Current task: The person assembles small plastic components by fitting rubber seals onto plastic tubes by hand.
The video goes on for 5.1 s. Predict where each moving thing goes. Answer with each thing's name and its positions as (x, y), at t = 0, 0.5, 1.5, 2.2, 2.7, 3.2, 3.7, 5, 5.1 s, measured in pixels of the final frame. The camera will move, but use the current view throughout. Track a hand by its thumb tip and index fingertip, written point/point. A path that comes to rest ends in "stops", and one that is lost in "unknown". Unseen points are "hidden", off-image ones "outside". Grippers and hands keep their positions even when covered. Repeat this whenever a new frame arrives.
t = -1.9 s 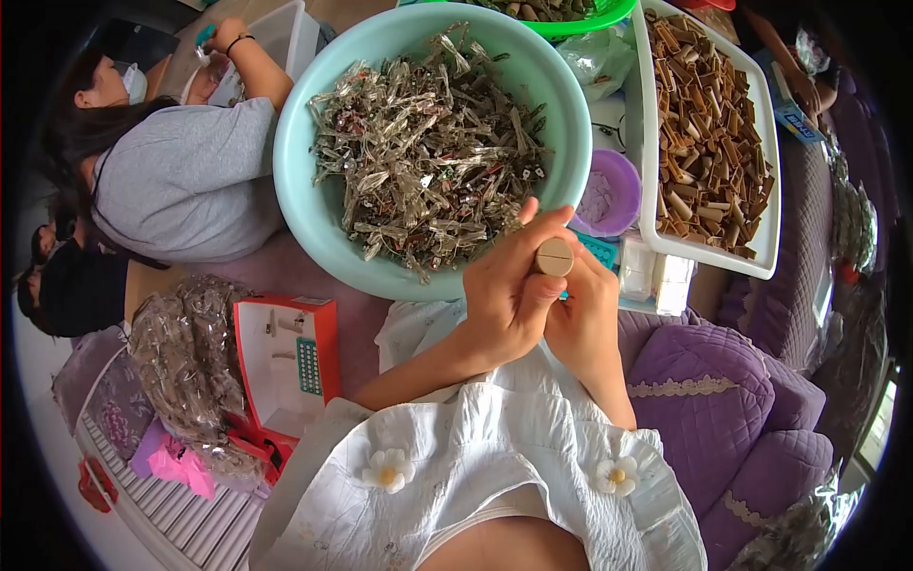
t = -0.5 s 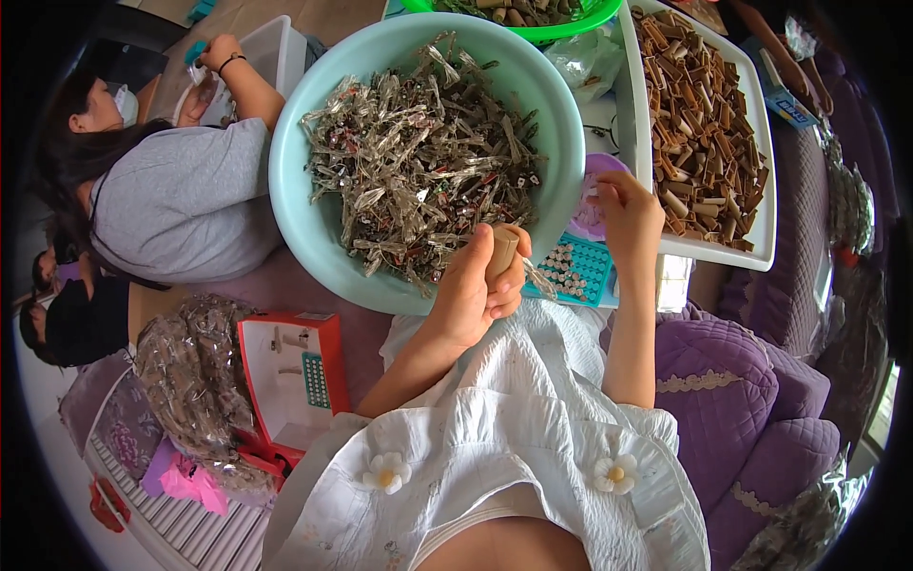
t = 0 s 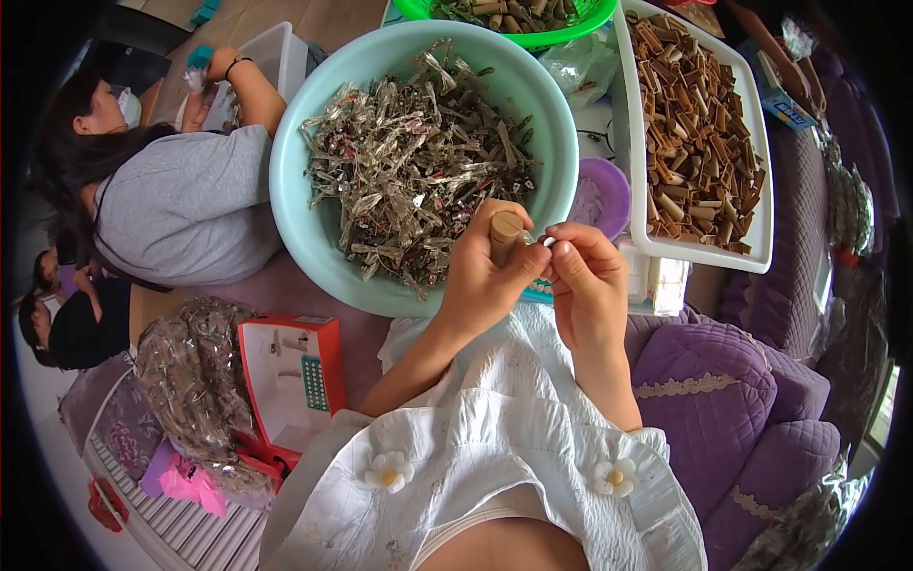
brown cork-shaped plastic tube: (505, 236) (519, 238) (531, 258) hidden hidden hidden hidden hidden hidden
small clear plastic tab: (546, 241) (569, 232) hidden hidden hidden hidden hidden hidden hidden
brown plastic tube half-shell: hidden hidden hidden hidden hidden (706, 182) hidden (626, 198) (618, 166)
left hand: (547, 247)/(526, 227) (494, 217)/(534, 205) (526, 236)/(545, 224) outside (393, 102)/(376, 102) (484, 444)/(526, 448) (458, 418)/(500, 416) (506, 187)/(504, 175) (530, 209)/(531, 191)
right hand: (562, 248)/(551, 232) (588, 229)/(584, 217) (551, 244)/(555, 240) (704, 174)/(715, 165) (707, 185)/(718, 162) (697, 189)/(693, 181) (534, 417)/(503, 414) (643, 194)/(637, 183) (632, 175)/(624, 160)

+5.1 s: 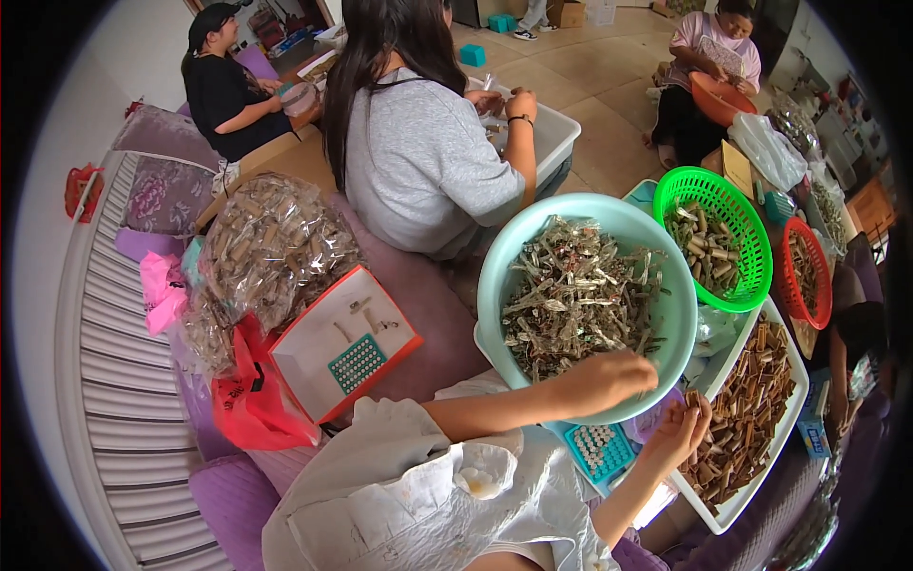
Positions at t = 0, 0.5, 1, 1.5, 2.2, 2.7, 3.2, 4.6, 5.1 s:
brown plastic tube half-shell: (693, 401) (660, 387) (639, 396) (646, 388) (660, 377) (645, 369) (637, 372) (660, 395) (661, 407)
silver wire light bundle: hidden (639, 385) (624, 387) (622, 391) (618, 375) (608, 375) (594, 379) hidden hidden
silver wire light bundle: hidden hidden hidden hidden hidden hidden hidden (580, 296) (625, 344)
left hand: (643, 389)/(652, 380) (635, 388)/(640, 377) (620, 387)/(624, 375) (617, 383)/(617, 368) (618, 365)/(617, 350) (613, 362)/(619, 346) (608, 365)/(615, 356) (574, 304)/(586, 294) (614, 346)/(620, 337)
right hand: (697, 411)/(698, 400) (667, 399)/(666, 386) (643, 402)/(646, 392) (645, 399)/(636, 390) (653, 386)/(644, 373) (644, 379)/(632, 363) (641, 380)/(623, 371) (663, 404)/(656, 391) (661, 415)/(655, 403)

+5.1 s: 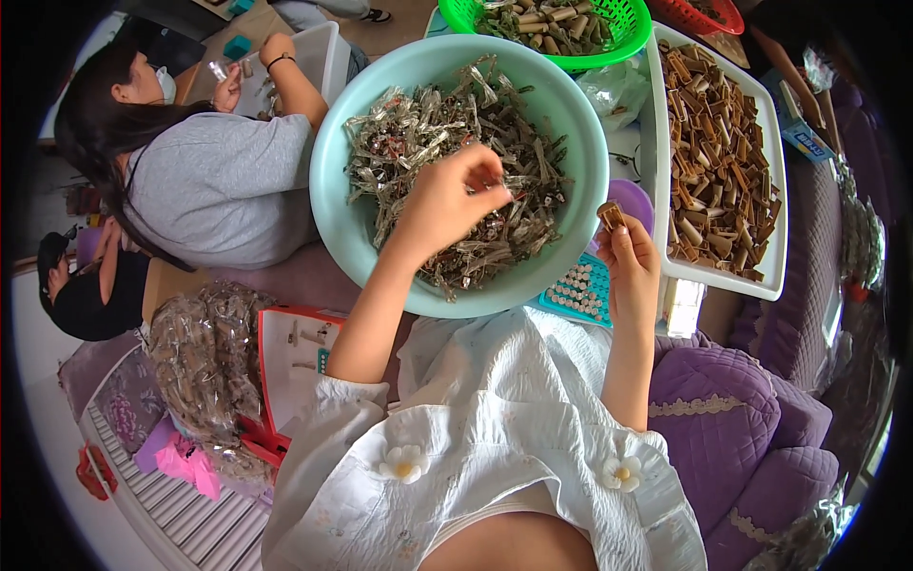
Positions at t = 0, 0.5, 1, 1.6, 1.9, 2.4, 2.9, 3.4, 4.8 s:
brown plastic tube half-shell: (612, 217) (554, 183) (522, 199) (521, 210) (512, 215) (513, 213) (495, 230) (518, 249) (562, 317)
silver wire light bundle: (511, 183) (512, 192) (504, 196) (524, 216) (514, 218) (514, 216) (501, 236) (524, 256) (564, 310)
left hand: (500, 195)/(499, 180) (513, 199)/(507, 176) (515, 217)/(490, 182) (518, 228)/(525, 185) (518, 224)/(529, 204) (524, 227)/(523, 200) (481, 229)/(488, 204) (513, 253)/(509, 217) (566, 319)/(572, 285)
right hand: (619, 226)/(602, 216) (565, 194)/(549, 183) (531, 211)/(519, 202) (529, 218)/(510, 206) (521, 227)/(502, 221) (530, 223)/(522, 207) (530, 245)/(521, 233) (531, 275)/(528, 264) (575, 310)/(580, 302)

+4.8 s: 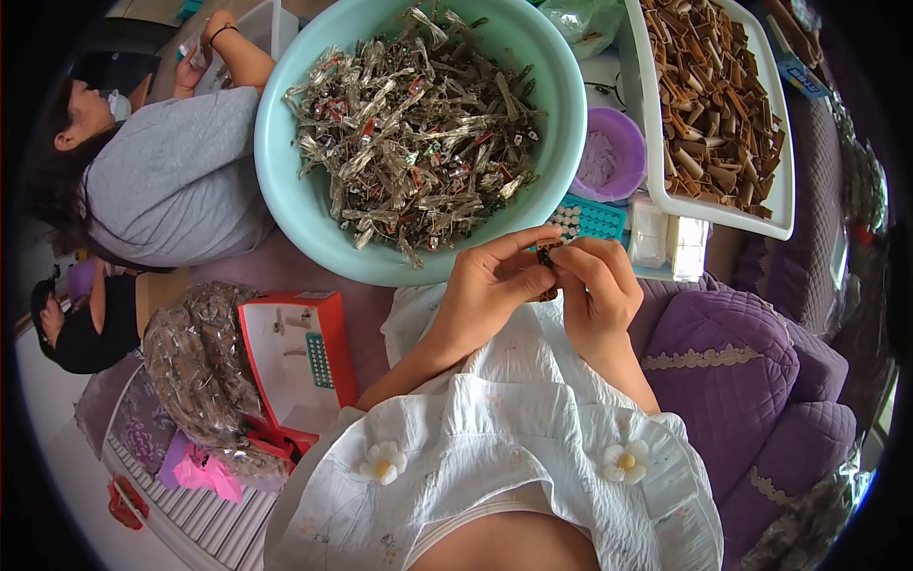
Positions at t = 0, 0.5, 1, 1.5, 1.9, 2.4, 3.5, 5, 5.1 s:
brown plastic tube half-shell: (546, 271) (537, 273) (535, 268) (556, 277) (566, 271) (534, 276) (549, 266) (531, 173) (530, 168)
silver wire light bundle: (548, 263) (563, 277) (557, 274) (563, 288) (568, 274) (563, 282) (552, 267) (532, 177) (532, 172)
left hand: (551, 273)/(556, 233) (538, 272)/(555, 248) (538, 266)/(550, 241) (561, 283)/(569, 248) (566, 288)/(574, 250) (536, 273)/(552, 254) (551, 278)/(556, 248) (511, 165)/(522, 137) (510, 158)/(520, 131)
right hand: (562, 261)/(565, 252) (591, 230)/(594, 218) (610, 236)/(611, 231) (580, 272)/(584, 259) (580, 271)/(586, 264) (574, 281)/(576, 261) (562, 275)/(568, 266) (702, 206)/(703, 183) (693, 204)/(695, 179)

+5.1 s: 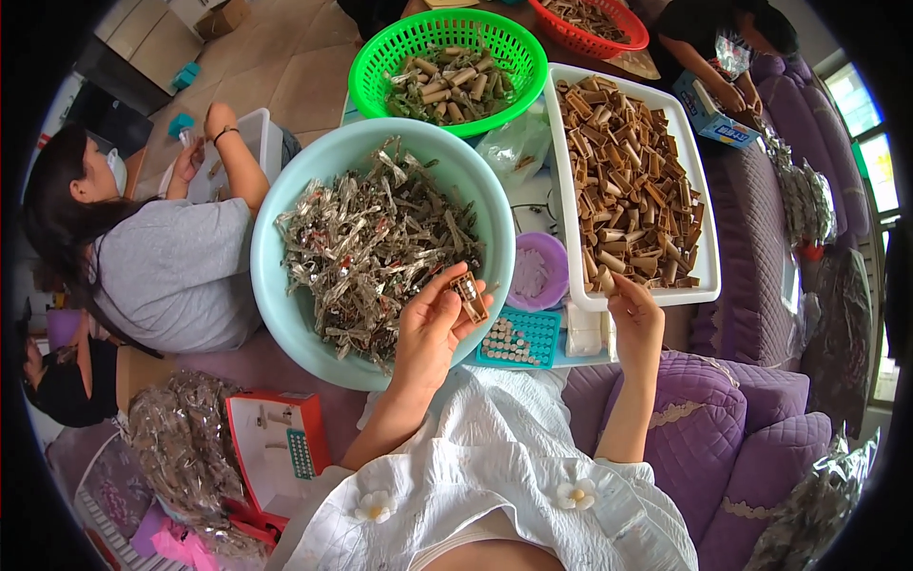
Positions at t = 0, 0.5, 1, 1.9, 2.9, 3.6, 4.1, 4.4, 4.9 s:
brown plastic tube half-shell: (469, 297) (457, 299) (450, 317) (392, 320) (435, 316) (471, 325) (487, 333) stops
silver wire light bundle: (471, 300) (466, 282) hidden hidden hidden hidden hidden hidden hidden
brown plastic tube half-shell cover: (606, 281) (491, 295) (460, 314) (397, 319) (440, 316) (476, 324) (490, 333) stops
small clear plastic tab: hidden hidden hidden hidden (549, 262) (501, 307) (498, 314) stops
left hand: (453, 291)/(461, 267) (447, 303)/(445, 268) (462, 326)/(452, 288) (364, 306)/(407, 303) (414, 300)/(447, 288) (455, 312)/(475, 291) (476, 316)/(497, 302) stops
right hand: (611, 299)/(611, 278) (492, 316)/(495, 288) (469, 328)/(473, 302) (518, 258)/(521, 257) (558, 261)/(553, 256) (510, 306)/(512, 302) (506, 313)/(506, 310) stops

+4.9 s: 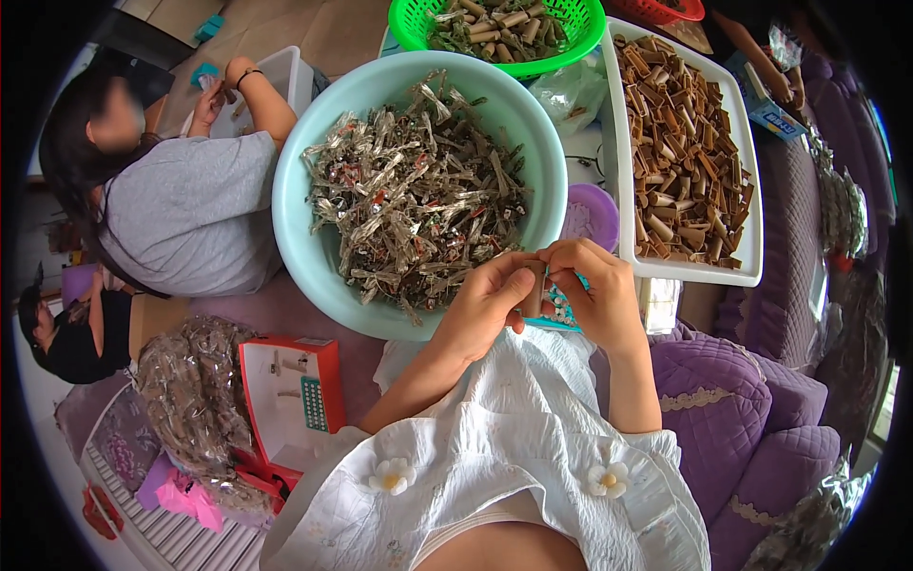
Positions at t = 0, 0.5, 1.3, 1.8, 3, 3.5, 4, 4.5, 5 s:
brown plastic tube half-shell: (531, 287) (538, 167) hidden hidden hidden hidden hidden hidden hidden
brown plastic tube half-shell cover: (534, 287) (538, 167) hidden hidden hidden hidden hidden hidden hidden
brown plastic tube half-shell: hidden hidden (666, 162) (654, 173) (522, 219) (504, 245) (485, 247) (485, 249) (515, 270)
silver wire light bundle: hidden hidden hidden (360, 127) (508, 229) (500, 250) (490, 257) (492, 258) (516, 274)
left hand: (527, 268)/(544, 259) (467, 204)/(461, 180) (388, 145)/(393, 139) (354, 132)/(353, 117) (505, 233)/(492, 217) (498, 254)/(513, 215) (486, 251)/(504, 238) (479, 247)/(491, 231) (514, 274)/(516, 237)
right hand: (558, 273)/(554, 263) (569, 165)/(570, 142) (656, 162)/(666, 161) (648, 179)/(653, 164) (551, 230)/(529, 221) (511, 257)/(508, 244) (501, 256)/(491, 262) (516, 270)/(522, 244) (535, 289)/(539, 243)

